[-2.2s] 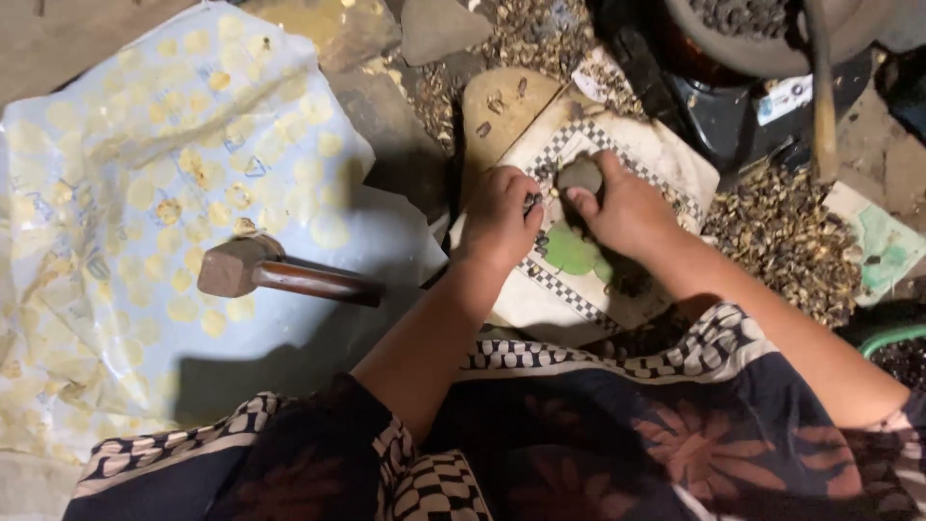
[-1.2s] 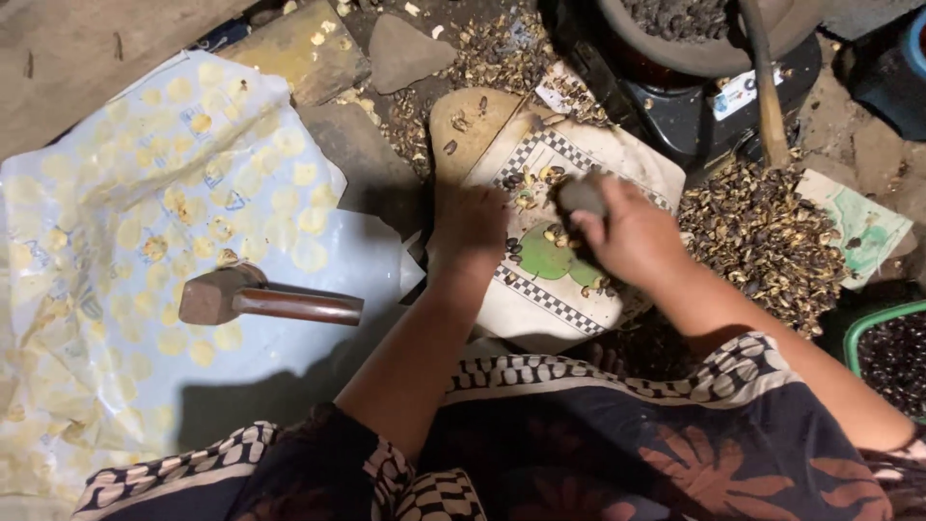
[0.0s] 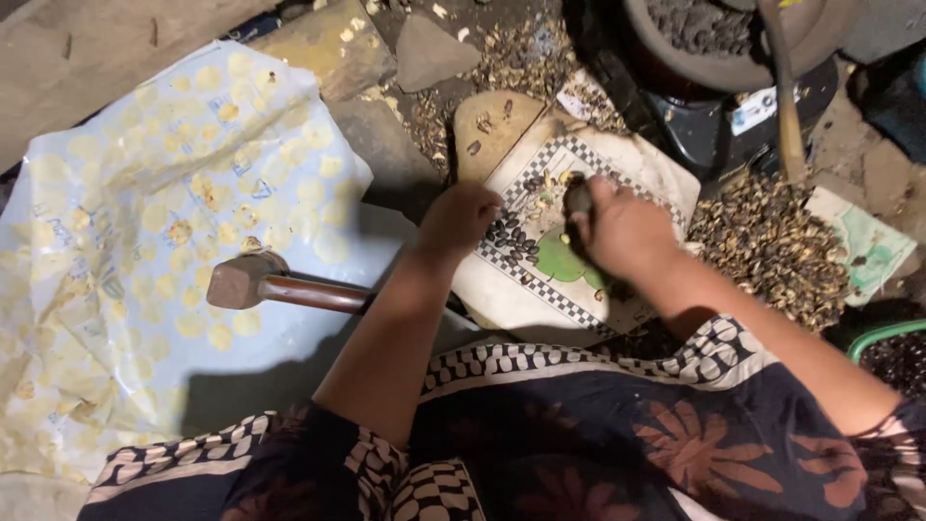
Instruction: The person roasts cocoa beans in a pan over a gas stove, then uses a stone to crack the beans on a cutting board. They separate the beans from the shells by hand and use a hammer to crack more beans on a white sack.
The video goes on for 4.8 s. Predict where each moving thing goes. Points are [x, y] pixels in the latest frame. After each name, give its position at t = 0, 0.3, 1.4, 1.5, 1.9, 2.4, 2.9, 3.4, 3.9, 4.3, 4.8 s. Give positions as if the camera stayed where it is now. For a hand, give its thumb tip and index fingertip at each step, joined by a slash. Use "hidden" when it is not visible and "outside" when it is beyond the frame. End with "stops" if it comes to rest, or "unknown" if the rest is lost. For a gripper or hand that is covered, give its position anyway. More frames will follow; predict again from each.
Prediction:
round grey pounding stone: [579, 200] [625, 202] [616, 186] [614, 199] [609, 219] [641, 210] [637, 216] [627, 174] [608, 186] hidden hidden
left hand: [499, 209]/[500, 203] [501, 212]/[504, 207] [539, 186]/[536, 177] [568, 197]/[569, 179] [569, 193]/[573, 176] [533, 183]/[530, 179] [601, 189]/[606, 181] [612, 289]/[605, 277] [605, 305]/[593, 296] [605, 306]/[596, 297] [611, 310]/[597, 301]
right hand: [573, 230]/[593, 202] [614, 222]/[635, 194] [604, 214]/[626, 188] [602, 219]/[624, 193] [605, 239]/[621, 203] [628, 225]/[653, 204] [625, 231]/[645, 207] [622, 197]/[640, 158] [611, 207]/[627, 182] [725, 243]/[758, 239] [630, 237]/[620, 219]

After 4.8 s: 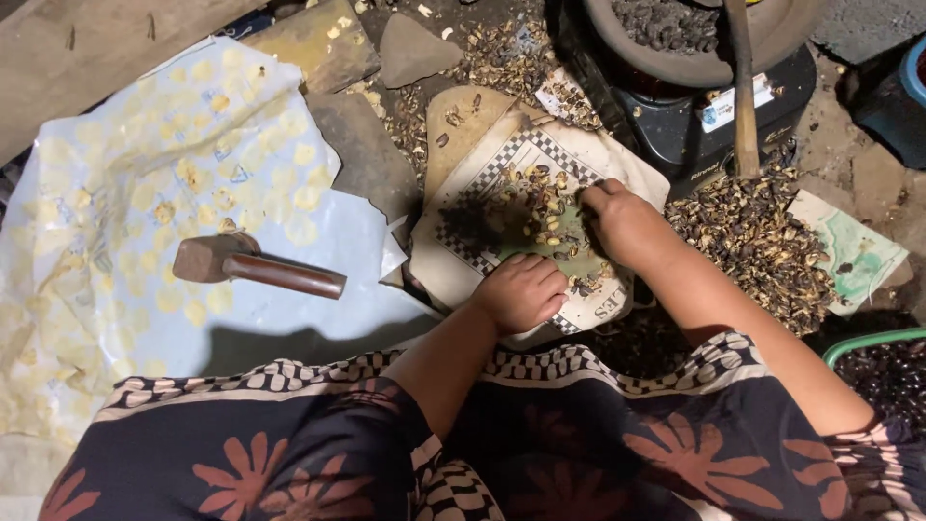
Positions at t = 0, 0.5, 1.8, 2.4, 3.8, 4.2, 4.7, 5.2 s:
left hand: [567, 298]/[555, 289] [530, 306]/[520, 295] [503, 285]/[501, 283] [507, 288]/[505, 284] [520, 212]/[529, 204] [499, 185]/[507, 205] [452, 157]/[476, 172] [477, 181]/[479, 183]
right hand: [595, 227]/[586, 209] [600, 188]/[592, 187] [547, 165]/[543, 160] [514, 179]/[513, 168] [549, 233]/[551, 216] [567, 199]/[568, 189] [531, 203]/[533, 199] [520, 172]/[521, 168]

